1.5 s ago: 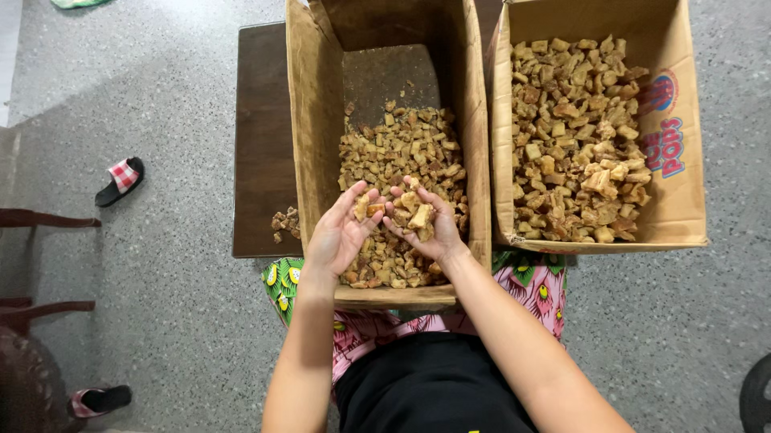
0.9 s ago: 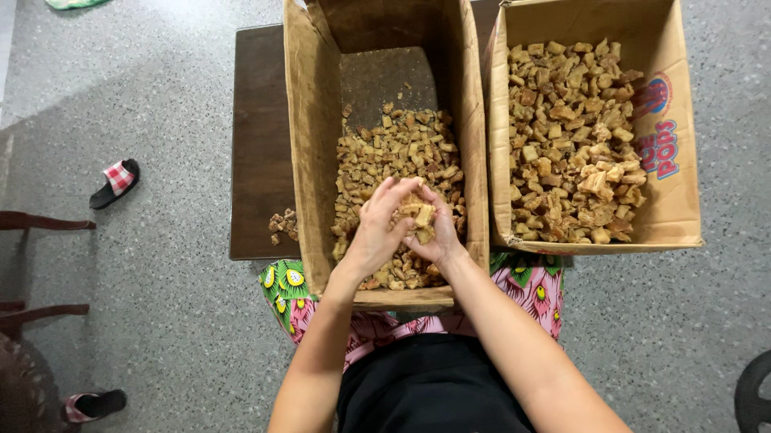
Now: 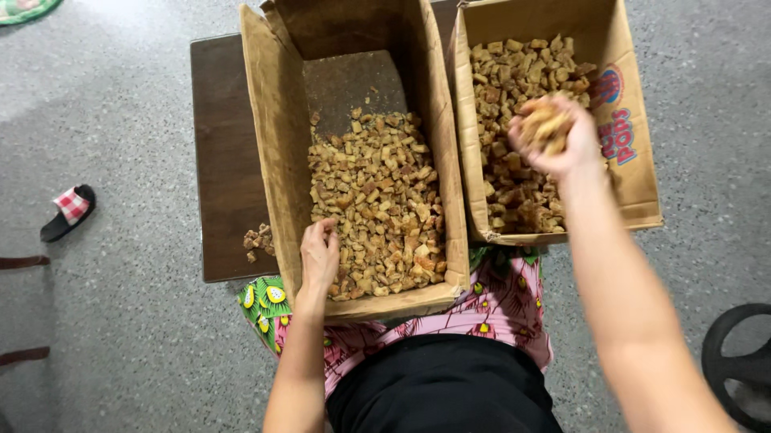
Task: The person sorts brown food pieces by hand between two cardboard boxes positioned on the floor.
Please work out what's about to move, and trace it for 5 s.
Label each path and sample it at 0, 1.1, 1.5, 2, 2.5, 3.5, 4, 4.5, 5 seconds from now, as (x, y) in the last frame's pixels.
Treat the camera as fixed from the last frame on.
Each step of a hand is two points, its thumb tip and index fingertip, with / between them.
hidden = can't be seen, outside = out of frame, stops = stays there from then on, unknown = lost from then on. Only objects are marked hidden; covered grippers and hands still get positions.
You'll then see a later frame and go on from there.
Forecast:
handful of brown food pieces: hidden hidden hidden (393, 224) (387, 222) (385, 235) (387, 231) (405, 205) (426, 181)
left hand: (333, 234)/(331, 222) (391, 204)/(355, 175) (393, 270)/(385, 250) (373, 210)/(390, 208) (364, 202)/(378, 189) (364, 217)/(357, 206) (349, 211)/(355, 202) (369, 205)/(370, 194) (432, 249)/(430, 217)
right hand: (562, 93)/(541, 99) (402, 231)/(389, 219) (402, 220)/(398, 202) (403, 188)/(372, 196) (408, 188)/(372, 189) (378, 210)/(370, 216) (385, 208)/(373, 207) (401, 183)/(395, 180) (435, 154)/(420, 149)

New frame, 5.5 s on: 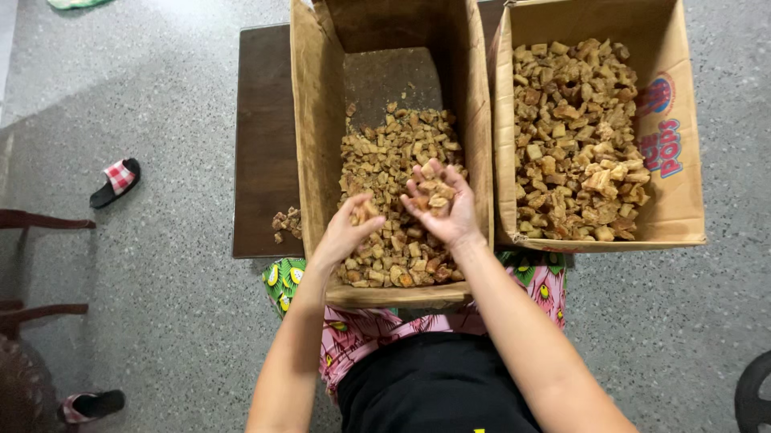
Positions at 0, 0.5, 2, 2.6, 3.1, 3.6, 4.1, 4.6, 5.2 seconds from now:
handful of brown food pieces: (434, 192) (418, 203) (404, 218) (405, 216) (403, 218) (403, 224) (406, 219) (413, 219) (412, 212)
left hand: (381, 222)/(367, 199) (394, 196)/(396, 183) (392, 193)/(388, 201) (380, 186)/(386, 183) (375, 190)/(390, 191) (389, 199)/(395, 194) (397, 199)/(394, 190) (407, 204)/(407, 192) (391, 197)/(394, 185)
right hand: (447, 168)/(431, 164) (434, 183)/(408, 178) (403, 197)/(391, 197) (406, 197)/(394, 195) (409, 196)/(390, 192) (400, 205)/(387, 201) (407, 200)/(404, 196) (420, 193)/(400, 194) (434, 185)/(403, 184)

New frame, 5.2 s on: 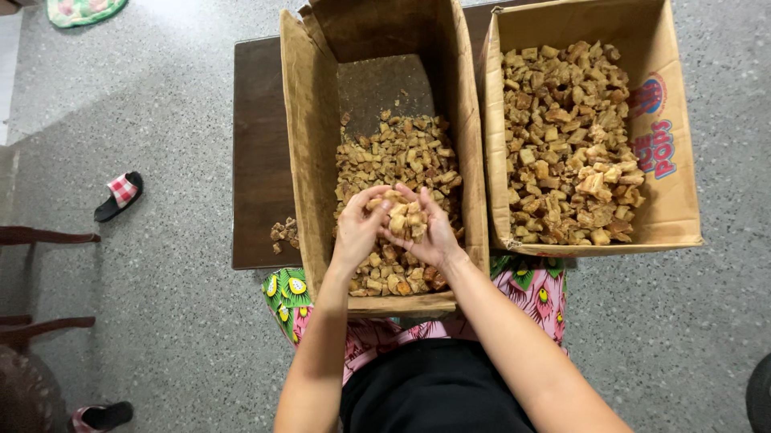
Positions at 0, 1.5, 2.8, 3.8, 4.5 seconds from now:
handful of brown food pieces: (406, 218) (431, 205) (422, 208) (545, 146) hidden
left hand: (385, 203)/(387, 191) (394, 275)/(405, 256) (398, 202)/(407, 175) (392, 214)/(407, 216) (445, 275)/(436, 230)
right hand: (427, 190)/(397, 189) (462, 188)/(430, 178) (441, 185)/(415, 179) (582, 112)/(550, 111) (431, 178)/(432, 172)

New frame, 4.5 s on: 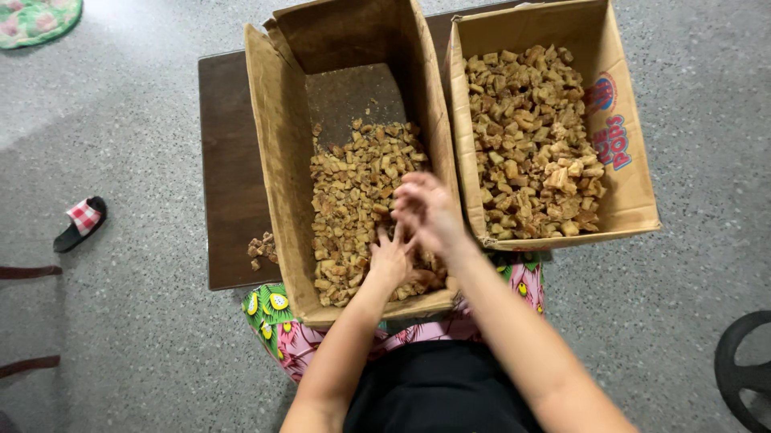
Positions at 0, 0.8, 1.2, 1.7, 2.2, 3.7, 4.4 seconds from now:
handful of brown food pieces: hidden (337, 219) (379, 218) (376, 222) (373, 227) (390, 229) (391, 229)
left hand: (428, 280)/(417, 235) (351, 226)/(348, 218) (378, 225)/(369, 209) (363, 228)/(358, 213) (356, 221)/(365, 219) (374, 220)/(380, 220) (368, 213)/(384, 214)
right hand: (408, 186)/(408, 179) (414, 195)/(401, 194) (404, 193)/(380, 197) (386, 213)/(375, 205) (390, 205)/(375, 219) (414, 193)/(375, 199) (410, 196)/(374, 202)

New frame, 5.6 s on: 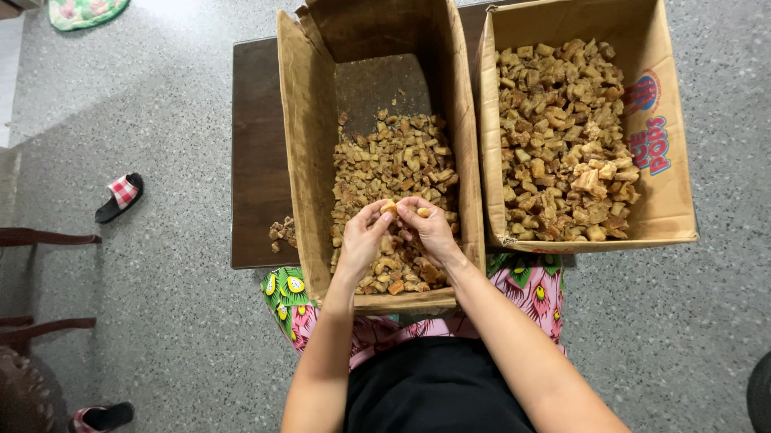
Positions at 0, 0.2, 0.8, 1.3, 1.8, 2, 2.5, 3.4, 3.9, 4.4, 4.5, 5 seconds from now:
handful of brown food pieces: (406, 221) (406, 221) (403, 219) (405, 222) (411, 219) (416, 223) (415, 221) (414, 220) (417, 219) (419, 218) (419, 218) (511, 201)
left hand: (390, 214)/(387, 199) (387, 216)/(388, 201) (385, 224)/(375, 194) (383, 213)/(383, 205) (378, 214)/(389, 208) (397, 212)/(401, 202) (363, 201)/(387, 195) (381, 198)/(389, 187) (383, 220)/(377, 184) (397, 225)/(393, 182) (384, 217)/(378, 181) (363, 223)/(360, 210)
right hand: (402, 206)/(399, 206) (402, 208)/(398, 208) (401, 210)/(397, 200) (397, 212)/(392, 205) (424, 192)/(405, 192) (433, 187)/(398, 191) (426, 190)/(408, 197) (439, 187)/(398, 187) (449, 186)/(401, 186) (452, 187)/(403, 185) (453, 188)/(408, 185) (520, 170)/(506, 175)

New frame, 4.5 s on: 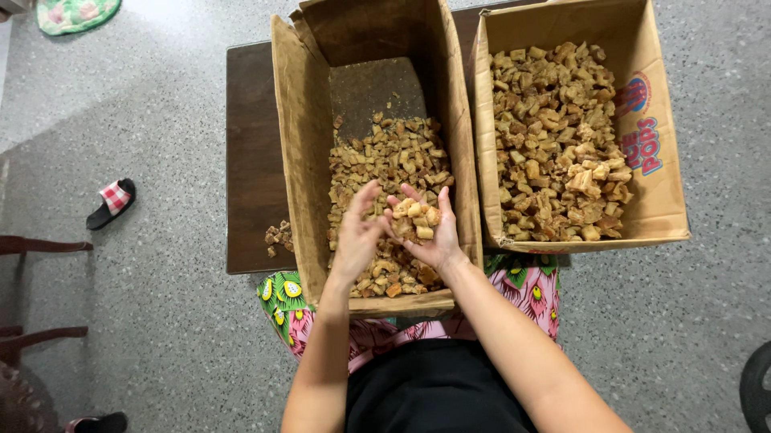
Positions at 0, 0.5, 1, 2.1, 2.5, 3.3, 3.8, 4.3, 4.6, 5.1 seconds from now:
handful of brown food pieces: (414, 219) (506, 201) hidden hidden hidden hidden hidden hidden hidden hidden
left hand: (379, 218)/(374, 182) (358, 225)/(355, 212) (380, 246)/(347, 221) (383, 199)/(400, 197) (370, 199)/(372, 186) (385, 219)/(387, 206) (369, 207)/(371, 211) (372, 209)/(370, 212) (365, 206)/(376, 201) (381, 217)/(380, 204)
right hand: (448, 188)/(403, 186) (515, 170)/(500, 175) (557, 160)/(532, 160) (426, 187)/(400, 191) (427, 185)/(388, 191) (416, 191)/(390, 194) (396, 199)/(380, 207) (381, 220)/(375, 214) (398, 202)/(381, 211) (398, 211)/(379, 209)

